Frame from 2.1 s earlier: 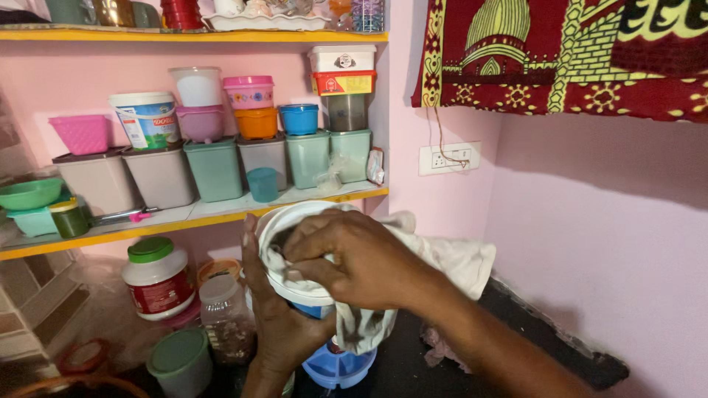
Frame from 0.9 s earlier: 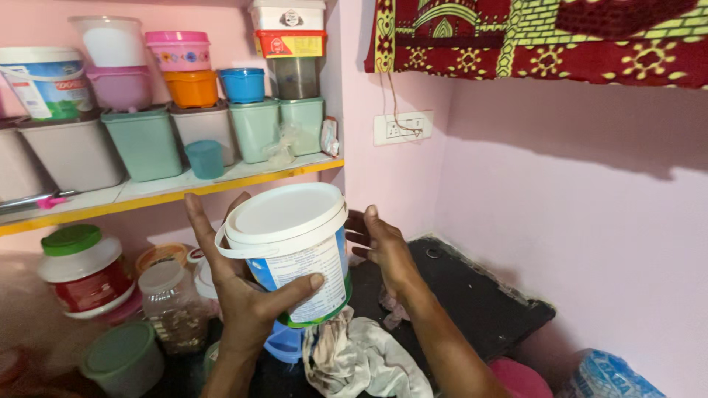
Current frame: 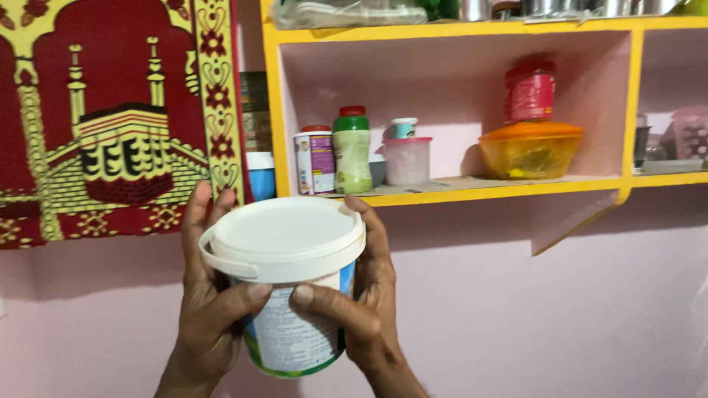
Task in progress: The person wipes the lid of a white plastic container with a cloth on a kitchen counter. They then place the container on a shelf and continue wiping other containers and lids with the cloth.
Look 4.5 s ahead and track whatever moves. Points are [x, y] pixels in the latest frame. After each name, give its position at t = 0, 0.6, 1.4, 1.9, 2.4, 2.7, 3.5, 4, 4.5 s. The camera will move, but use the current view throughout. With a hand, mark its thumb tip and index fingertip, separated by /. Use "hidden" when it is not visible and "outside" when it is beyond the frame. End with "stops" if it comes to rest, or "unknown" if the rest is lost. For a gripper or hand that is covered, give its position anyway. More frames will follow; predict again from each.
white plastic tub with blue-green label and handle: [290, 282] [480, 114] [469, 139] [465, 141] [460, 140] [461, 143] [447, 139] [458, 146] [505, 135]
left hand: [256, 287]/[202, 192] [460, 98]/[454, 100] [457, 141]/[450, 139] [456, 143]/[438, 132] [435, 151]/[430, 125] [427, 159]/[424, 129] [397, 164]/[402, 125] [438, 142]/[448, 118] [467, 119]/[467, 95]
right hand: [308, 292]/[350, 201] [485, 100]/[520, 61] [465, 130]/[498, 96] [459, 141]/[499, 99] [461, 160]/[478, 104] [457, 163]/[476, 105] [441, 160]/[465, 93] [456, 158]/[481, 104] [451, 125]/[453, 110]

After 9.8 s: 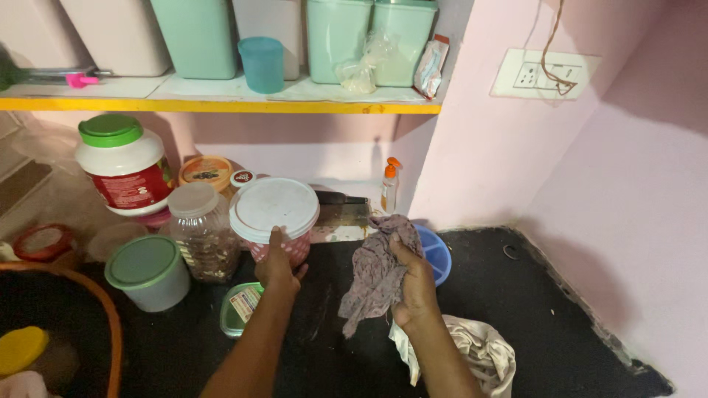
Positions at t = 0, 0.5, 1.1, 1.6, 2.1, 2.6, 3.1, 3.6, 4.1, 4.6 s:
mauve patterned rag: [376, 271] [380, 281] outside outside outside outside outside outside outside outside
pink polka-dot container with white lid: [275, 222] [300, 254] [340, 350] [339, 349] [339, 343] [329, 350] [338, 349] [331, 336] [326, 334] [326, 341]
left hand: [278, 231]/[285, 244] [308, 268]/[312, 274] [284, 329]/[264, 316] [331, 351]/[283, 297] [335, 360]/[284, 297] [325, 387]/[286, 300] [331, 390]/[290, 296] [319, 355]/[278, 283] [289, 328]/[287, 316] [278, 316]/[271, 296]
right hand: [393, 240]/[382, 233] [388, 235]/[378, 227] [357, 263]/[357, 232] [338, 324]/[333, 301] [345, 333]/[333, 303] [349, 309]/[345, 301] [351, 314]/[349, 300] [360, 313]/[357, 293] [317, 305]/[307, 293] [328, 294]/[318, 284]

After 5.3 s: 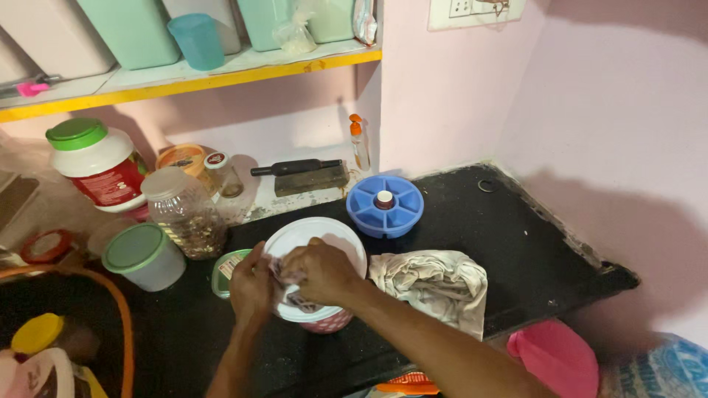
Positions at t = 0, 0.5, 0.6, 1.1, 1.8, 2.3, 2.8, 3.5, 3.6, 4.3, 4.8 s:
mauve patterned rag: [293, 282] [293, 288] [288, 280] [260, 265] [280, 285] [260, 255] [272, 271] [299, 228] [321, 236] [266, 263] [287, 294]
pink polka-dot container with white lid: [316, 275] [296, 282] [298, 286] [305, 279] [304, 286] [305, 279] stops
left hand: [265, 258]/[262, 247] [248, 257]/[242, 246] [255, 257]/[238, 254] [241, 251]/[249, 262] [253, 253]/[253, 252] [255, 254]/[260, 260] [259, 249]/[257, 246] [268, 253]/[266, 247] [265, 252]/[263, 248] [241, 246]/[264, 265] [262, 254]/[257, 252]
right hand: [300, 283]/[289, 278] [303, 323]/[290, 281] [294, 311]/[286, 280] [265, 273]/[257, 269] [303, 296]/[289, 293] [271, 269]/[262, 271] [295, 285]/[285, 281] [320, 237]/[315, 232] [337, 247]/[333, 247] [271, 276]/[270, 268] [324, 301]/[305, 296]

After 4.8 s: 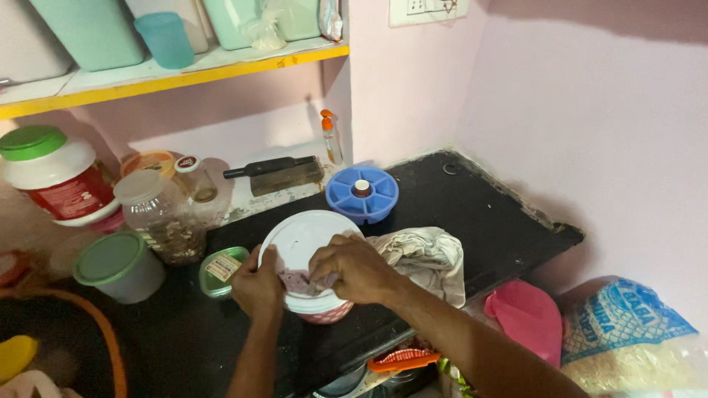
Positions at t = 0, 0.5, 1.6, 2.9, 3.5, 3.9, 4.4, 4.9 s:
mauve patterned rag: [301, 283] [272, 253] [321, 217] [272, 231] [269, 259] [299, 203] [274, 247] [312, 209]
pink polka-dot container with white lid: [314, 266] [315, 265] [314, 258] [315, 264] [311, 263] [310, 252] stops
left hand: [269, 248]/[263, 248] [253, 247]/[262, 259] [273, 244]/[262, 244] [250, 242]/[258, 249] [254, 240]/[264, 248] [270, 242]/[260, 242] [258, 244]/[264, 246] [269, 246]/[260, 251]
right hand: [337, 285]/[318, 283] [289, 262]/[279, 265] [343, 220]/[332, 219] [288, 239]/[279, 238] [287, 263]/[275, 258] [323, 216]/[314, 209] [277, 250]/[278, 249] [328, 227]/[322, 221]

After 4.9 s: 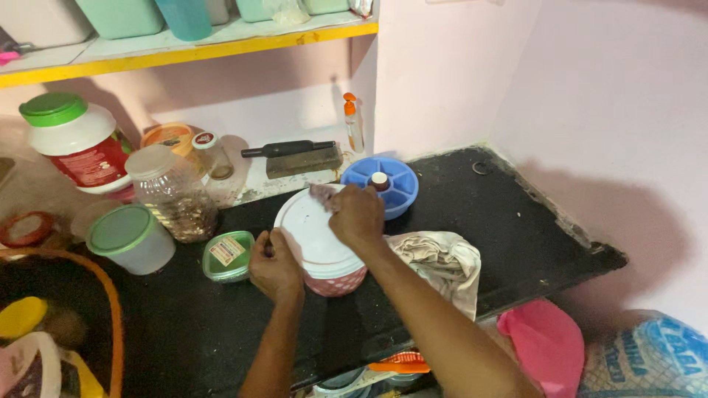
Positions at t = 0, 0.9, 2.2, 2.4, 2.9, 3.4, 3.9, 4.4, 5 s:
mauve patterned rag: [324, 196] [293, 227] [269, 224] [303, 193] [308, 194] [306, 196] [307, 197] [341, 210] [275, 232]
left hand: [277, 230]/[268, 234] [272, 244]/[275, 244] [302, 243]/[287, 229] [304, 244]/[293, 229] [300, 247]/[293, 229] [294, 240]/[274, 224] [292, 242]/[273, 225] [284, 240]/[266, 226] [240, 238]/[270, 227]
right hand: [339, 216]/[333, 209] [322, 238]/[308, 231] [296, 235]/[279, 228] [320, 205]/[313, 196] [328, 205]/[320, 198] [325, 200]/[312, 197] [327, 196]/[326, 193] [355, 214]/[358, 212] [287, 238]/[275, 234]

